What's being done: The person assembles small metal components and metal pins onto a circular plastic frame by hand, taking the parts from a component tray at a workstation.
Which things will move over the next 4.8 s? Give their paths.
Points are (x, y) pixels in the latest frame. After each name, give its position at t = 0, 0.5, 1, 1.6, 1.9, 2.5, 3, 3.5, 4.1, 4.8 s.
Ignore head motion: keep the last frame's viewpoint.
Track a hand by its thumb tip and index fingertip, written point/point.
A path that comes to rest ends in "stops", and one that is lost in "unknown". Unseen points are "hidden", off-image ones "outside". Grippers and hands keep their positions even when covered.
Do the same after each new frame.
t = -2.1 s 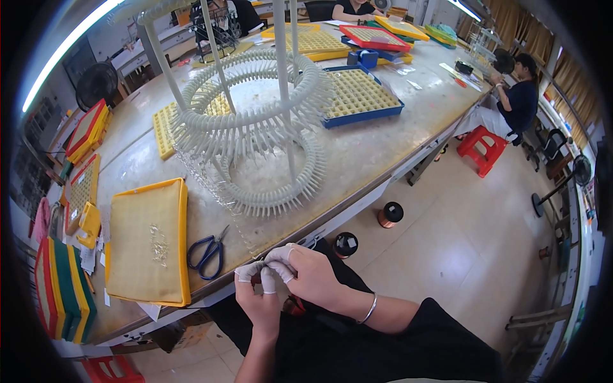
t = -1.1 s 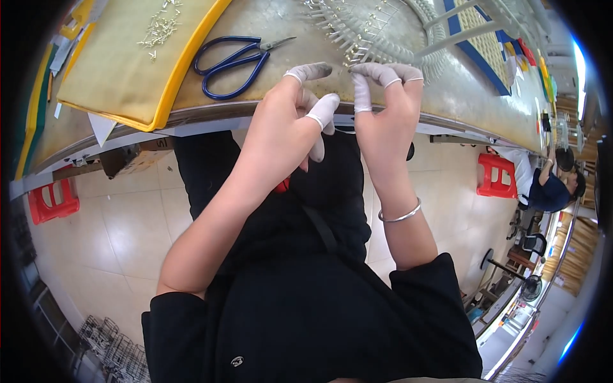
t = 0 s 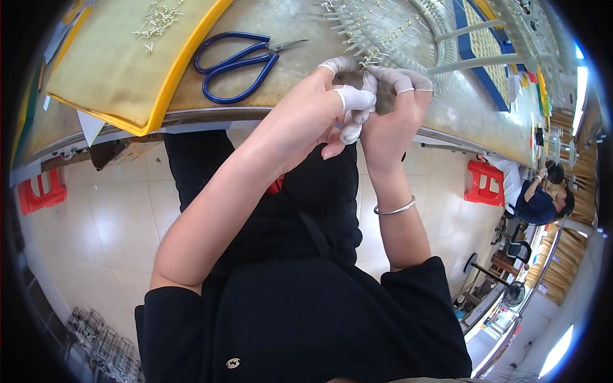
blue-handled scissors: (241, 65) (241, 65) (256, 55) (295, 145) (323, 128) (309, 124) (250, 60) (242, 62) stops
left hand: (369, 97)/(357, 76) (367, 97)/(363, 78) (242, 72)/(245, 47) (318, 168)/(313, 139) (345, 145)/(340, 138) (325, 136)/(319, 129) (229, 71)/(235, 39) (291, 149)/(303, 126) (287, 118)/(303, 95) (289, 135)/(289, 122)
right hand: (365, 82)/(374, 70) (367, 78)/(377, 68) (360, 85)/(387, 62) (365, 91)/(380, 78) (367, 91)/(375, 80) (364, 89)/(375, 83) (361, 137)/(369, 132) (316, 142)/(310, 137) (313, 134)/(319, 121) (306, 141)/(309, 122)

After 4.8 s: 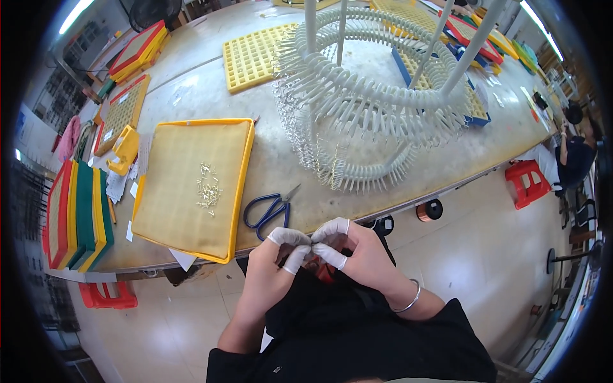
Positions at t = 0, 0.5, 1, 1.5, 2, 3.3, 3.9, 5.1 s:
left hand: (307, 251)/(305, 245) (311, 267)/(311, 256) (315, 287)/(315, 275) (312, 269)/(312, 258) (316, 271)/(309, 259) (209, 226)/(211, 208) (202, 222)/(208, 209) (188, 210)/(194, 202)
right hand: (319, 251)/(318, 239) (323, 266)/(318, 260) (330, 280)/(328, 280) (328, 265)/(327, 260) (327, 265)/(326, 257) (311, 271)/(315, 267) (312, 276)/(315, 271) (305, 275)/(308, 270)

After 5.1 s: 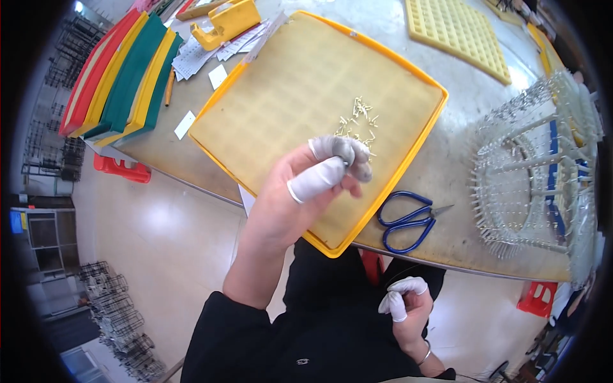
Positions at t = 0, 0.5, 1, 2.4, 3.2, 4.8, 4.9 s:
small metal pin: (346, 164) (339, 182) (325, 181) hidden hidden hidden hidden
left hand: (332, 169)/(345, 160) (326, 181)/(348, 172) (314, 169)/(337, 188) (412, 320)/(434, 306) (440, 344)/(461, 341) (431, 275)/(440, 264) (431, 271)/(441, 258)
right hand: (389, 293)/(395, 289) (387, 294)/(393, 289) (388, 295)/(394, 291) (407, 299)/(407, 289) (437, 326)/(424, 322) (495, 250)/(496, 236) (493, 251)/(495, 238)

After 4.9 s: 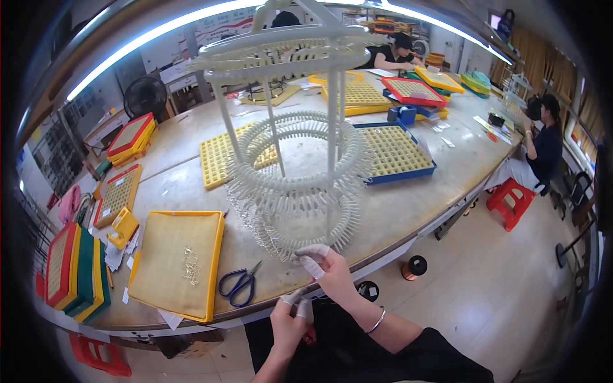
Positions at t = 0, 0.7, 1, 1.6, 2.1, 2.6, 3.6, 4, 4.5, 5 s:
thin copper wire: (304, 285) (300, 294) (298, 292) (294, 288) (298, 291) (300, 286) (302, 305) (297, 303) hidden hidden
left hand: (305, 303)/(302, 291) (302, 295)/(296, 279) unknown
right hand: (306, 257)/(302, 250) (322, 248)/(328, 230) (317, 247)/(323, 230) (308, 248)/(312, 232) (276, 234)/(275, 220) (284, 216)/(288, 210) (296, 230)/(288, 222) (286, 228)/(280, 223) (301, 220)/(297, 211) (312, 218)/(298, 220)

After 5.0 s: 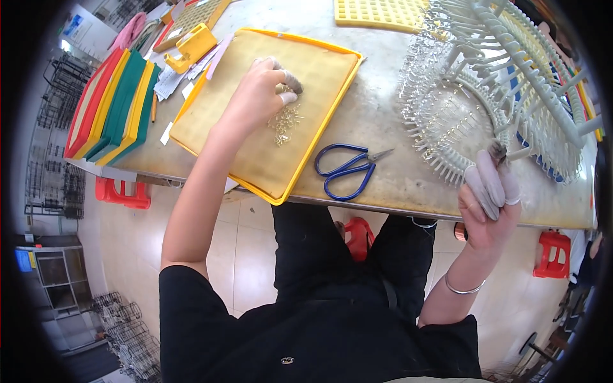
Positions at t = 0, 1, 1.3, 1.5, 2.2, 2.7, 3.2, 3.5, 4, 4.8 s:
left hand: (291, 96)/(293, 87) (267, 87)/(272, 75) (268, 72)/(268, 64) (256, 77)/(255, 68) (235, 104)/(235, 94) (246, 101)/(247, 90) (261, 105)/(258, 96) (261, 87)/(260, 82) (274, 87)/(275, 81) (429, 153)/(429, 137)
right hand: (509, 163)/(496, 153) (458, 138)/(452, 111) (443, 127)/(432, 115) (445, 135)/(435, 119) (452, 154)/(448, 134) (461, 163)/(462, 135) (458, 167)/(464, 137) (485, 165)/(485, 136) (483, 165)/(482, 138) (463, 163)/(453, 147)

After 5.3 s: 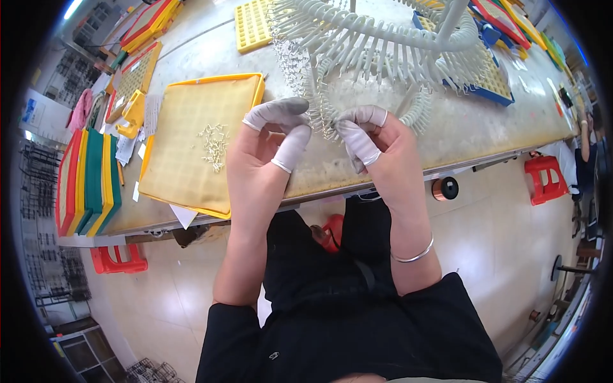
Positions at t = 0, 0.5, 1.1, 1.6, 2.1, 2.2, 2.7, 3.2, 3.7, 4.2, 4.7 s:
small metal pin: hidden hidden hidden hidden hidden hidden hidden hidden (286, 124) (344, 141) (346, 116)
left hand: (304, 130)/(299, 112) (317, 134)/(316, 120) (330, 118)/(336, 101) (321, 113)/(330, 99) (334, 115)/(340, 103) (336, 118)/(341, 106) (210, 120)/(206, 109) (202, 137)/(199, 132) (272, 127)/(268, 113) (332, 145)/(331, 129) (325, 127)/(331, 115)
right hand: (340, 128)/(337, 122) (350, 127)/(345, 118) (358, 126)/(355, 121) (355, 125)/(355, 117) (358, 115)/(360, 108) (360, 122)/(359, 117) (371, 125)/(364, 123) (366, 123)/(360, 118) (367, 132)/(356, 126) (353, 135)/(349, 136) (359, 133)/(353, 127)

